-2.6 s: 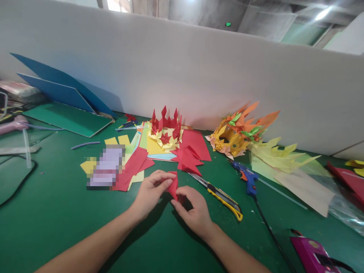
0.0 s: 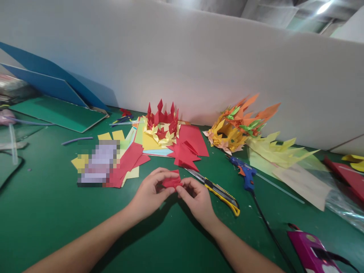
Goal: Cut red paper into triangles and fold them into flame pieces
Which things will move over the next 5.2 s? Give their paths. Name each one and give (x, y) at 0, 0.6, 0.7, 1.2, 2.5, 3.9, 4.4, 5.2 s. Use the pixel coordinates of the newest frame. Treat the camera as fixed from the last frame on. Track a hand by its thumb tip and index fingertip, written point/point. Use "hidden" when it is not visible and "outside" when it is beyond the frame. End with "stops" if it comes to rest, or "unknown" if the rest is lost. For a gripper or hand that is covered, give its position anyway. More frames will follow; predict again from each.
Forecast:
left hand: (178, 188)/(179, 178) (179, 188)/(176, 180) (179, 188)/(176, 180) (179, 190)/(176, 179) (174, 184)/(180, 180) (179, 196)/(180, 183) (179, 192)/(179, 179) (173, 183)/(174, 181)
right hand: (177, 187)/(178, 189) (175, 190)/(176, 192) (175, 189)/(176, 193) (176, 188)/(176, 193) (177, 186)/(179, 191) (178, 186)/(182, 196) (176, 190)/(182, 201) (177, 188)/(176, 182)

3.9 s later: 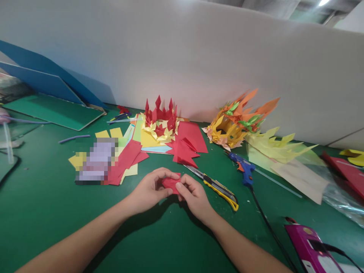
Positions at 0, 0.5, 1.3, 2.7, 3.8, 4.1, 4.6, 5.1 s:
left hand: (178, 192)/(179, 180) (177, 188)/(177, 176) (171, 179)/(172, 178) (171, 188)/(175, 179) (175, 186)/(171, 178) (176, 185)/(169, 177) (179, 182)/(170, 172) (176, 177)/(168, 176)
right hand: (177, 183)/(181, 193) (174, 187)/(180, 197) (176, 184)/(174, 179) (179, 180)/(180, 185) (179, 182)/(180, 181) (179, 182)/(178, 178) (179, 180)/(180, 182) (179, 182)/(175, 182)

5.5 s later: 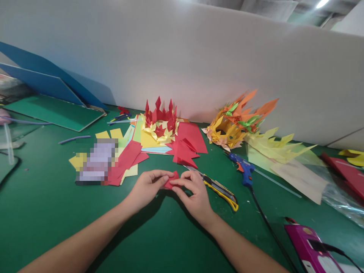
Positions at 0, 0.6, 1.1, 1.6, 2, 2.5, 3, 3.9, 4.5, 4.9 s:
small folded red paper: (172, 181) (172, 183) (172, 183) (174, 182) (173, 181) (174, 184) (175, 183) (173, 187) (176, 189) (177, 190)
left hand: (172, 178)/(173, 176) (174, 181)/(171, 175) (176, 185)/(170, 173) (177, 190)/(174, 177) (176, 187)/(173, 175) (174, 183)/(167, 172) (178, 187)/(169, 173) (175, 187)/(171, 176) (174, 184)/(168, 173) (178, 188)/(171, 179)
right hand: (174, 186)/(170, 183) (174, 187)/(169, 187) (176, 185)/(169, 187) (178, 182)/(173, 185) (179, 184)/(172, 184) (177, 182)/(174, 184) (177, 181)/(177, 185) (177, 181)/(177, 185) (178, 181)/(178, 181) (176, 182)/(177, 186)

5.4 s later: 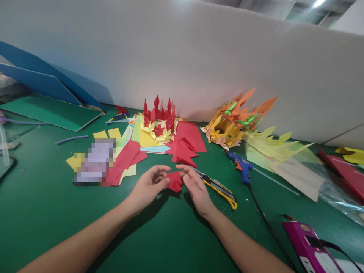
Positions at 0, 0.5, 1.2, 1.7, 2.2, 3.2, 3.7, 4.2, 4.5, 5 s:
left hand: (174, 179)/(170, 171) (177, 182)/(170, 183) (177, 180)/(172, 181) (177, 178)/(172, 182) (181, 181)/(174, 185) (172, 181)/(167, 174) (178, 179)/(176, 176) (175, 176)/(174, 178) stops
right hand: (183, 175)/(177, 168) (176, 184)/(180, 175) (177, 183)/(171, 184) (176, 183)/(173, 185) (178, 183)/(180, 186) (173, 188)/(178, 186) (171, 188)/(174, 185) (171, 185)/(172, 182) (172, 186)/(171, 181) (177, 180)/(174, 181)

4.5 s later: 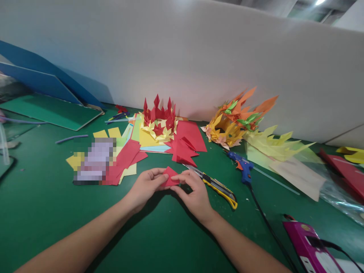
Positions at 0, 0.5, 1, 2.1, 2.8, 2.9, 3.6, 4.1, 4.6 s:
small folded red paper: (170, 177) (170, 178) (172, 179) (169, 180) (168, 185) (168, 184) (171, 180) (171, 181) (173, 184)
left hand: (173, 175)/(172, 174) (176, 175)/(172, 176) (177, 177)/(174, 176) (176, 178)/(170, 173) (171, 183)/(174, 176) (170, 187)/(174, 176) (171, 182)/(169, 173) (171, 180)/(168, 174) (179, 188)/(173, 177)
right hand: (172, 185)/(171, 180) (177, 180)/(174, 181) (180, 179)/(181, 182) (178, 179)/(178, 178) (173, 186)/(166, 189) (172, 188)/(165, 189) (177, 184)/(170, 183) (173, 186)/(169, 184) (176, 182)/(175, 185)

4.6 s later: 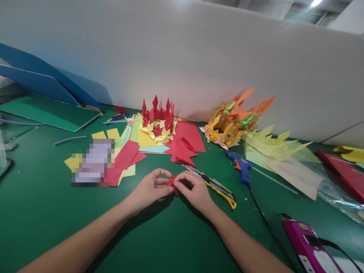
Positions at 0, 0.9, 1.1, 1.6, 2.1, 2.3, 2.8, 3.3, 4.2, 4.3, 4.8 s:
small folded red paper: (172, 184) (173, 186) (177, 184) (177, 182) (174, 182) (173, 180) (171, 176) (172, 175) (175, 177) stops
left hand: (178, 189)/(171, 178) (180, 186)/(176, 181) (179, 184)/(175, 180) (178, 181)/(172, 179) (180, 184)/(179, 187) (177, 180)/(176, 186) (174, 176)/(173, 183) (177, 177)/(174, 180) (181, 181)/(177, 183) (179, 181)/(176, 183) (175, 181)/(173, 176)
right hand: (175, 182)/(174, 185) (174, 183)/(176, 185) (176, 181)/(179, 174) (175, 181)/(175, 176) (176, 182)/(177, 171) (177, 181)/(179, 178) (174, 182)/(171, 181) (177, 179)/(175, 181) (178, 181)/(181, 176) (176, 180)/(179, 178) (176, 183)/(181, 189)

